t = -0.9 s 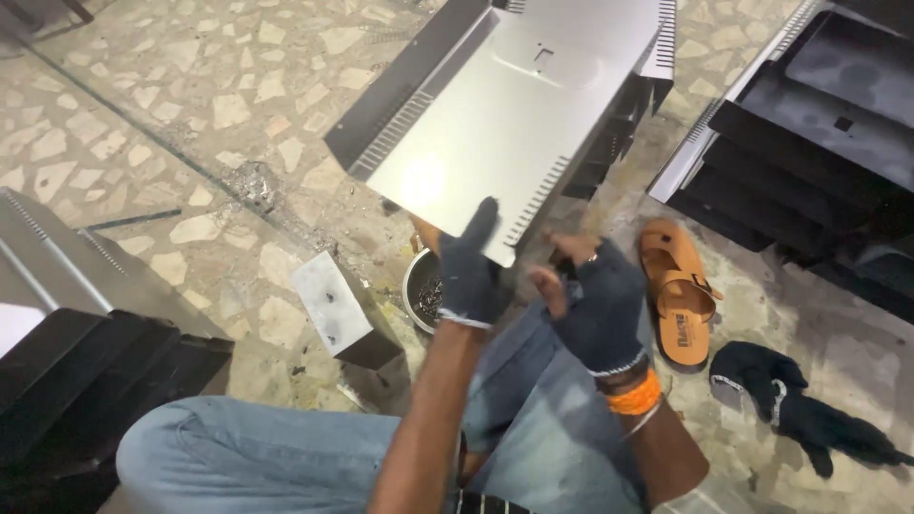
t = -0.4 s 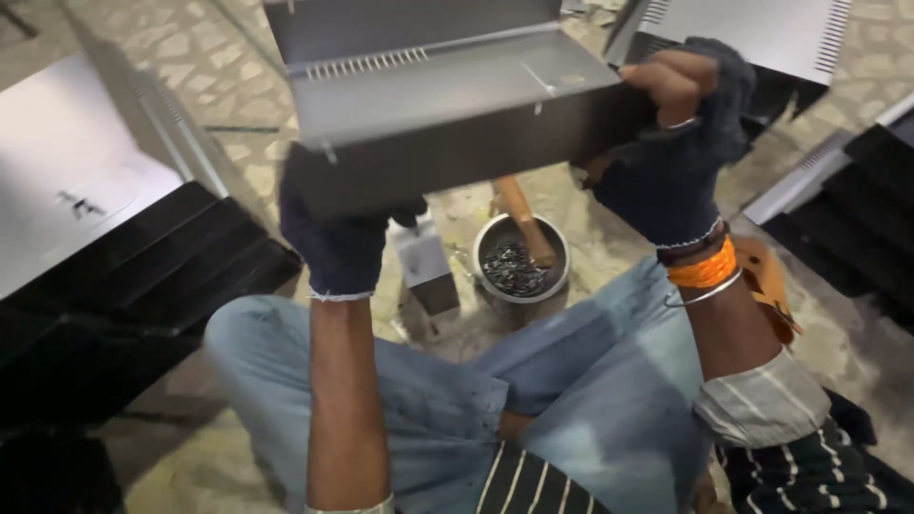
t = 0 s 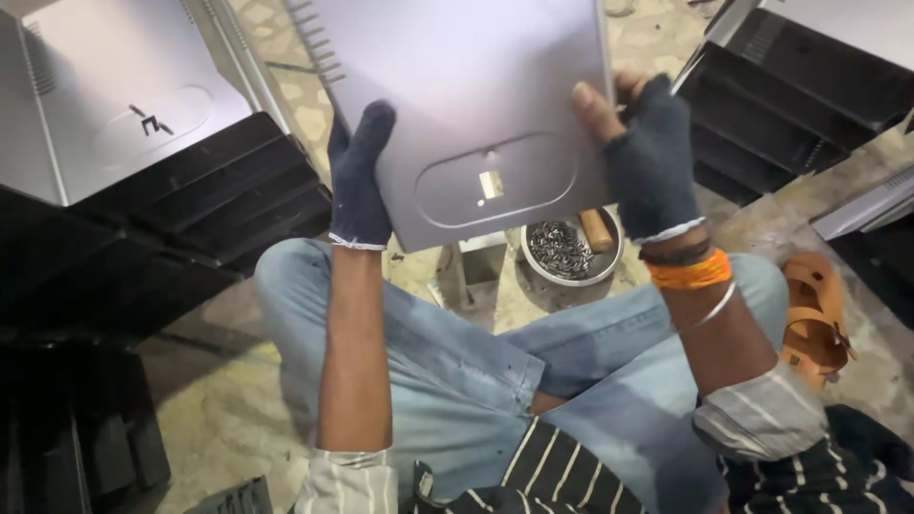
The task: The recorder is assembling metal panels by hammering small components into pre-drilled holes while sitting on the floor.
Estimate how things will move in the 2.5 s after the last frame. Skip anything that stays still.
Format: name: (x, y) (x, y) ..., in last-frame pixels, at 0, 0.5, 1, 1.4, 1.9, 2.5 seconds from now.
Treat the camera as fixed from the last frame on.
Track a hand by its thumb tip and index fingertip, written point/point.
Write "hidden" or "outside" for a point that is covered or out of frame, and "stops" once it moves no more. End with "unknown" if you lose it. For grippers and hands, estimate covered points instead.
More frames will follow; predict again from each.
silver vented metal panel: (464, 86) (454, 128) stops
left hand: (390, 118)/(387, 94) (403, 159)/(402, 143) (403, 165)/(403, 152) (405, 168)/(405, 157) stops
right hand: (579, 99)/(590, 80) (524, 194)/(539, 154) stops

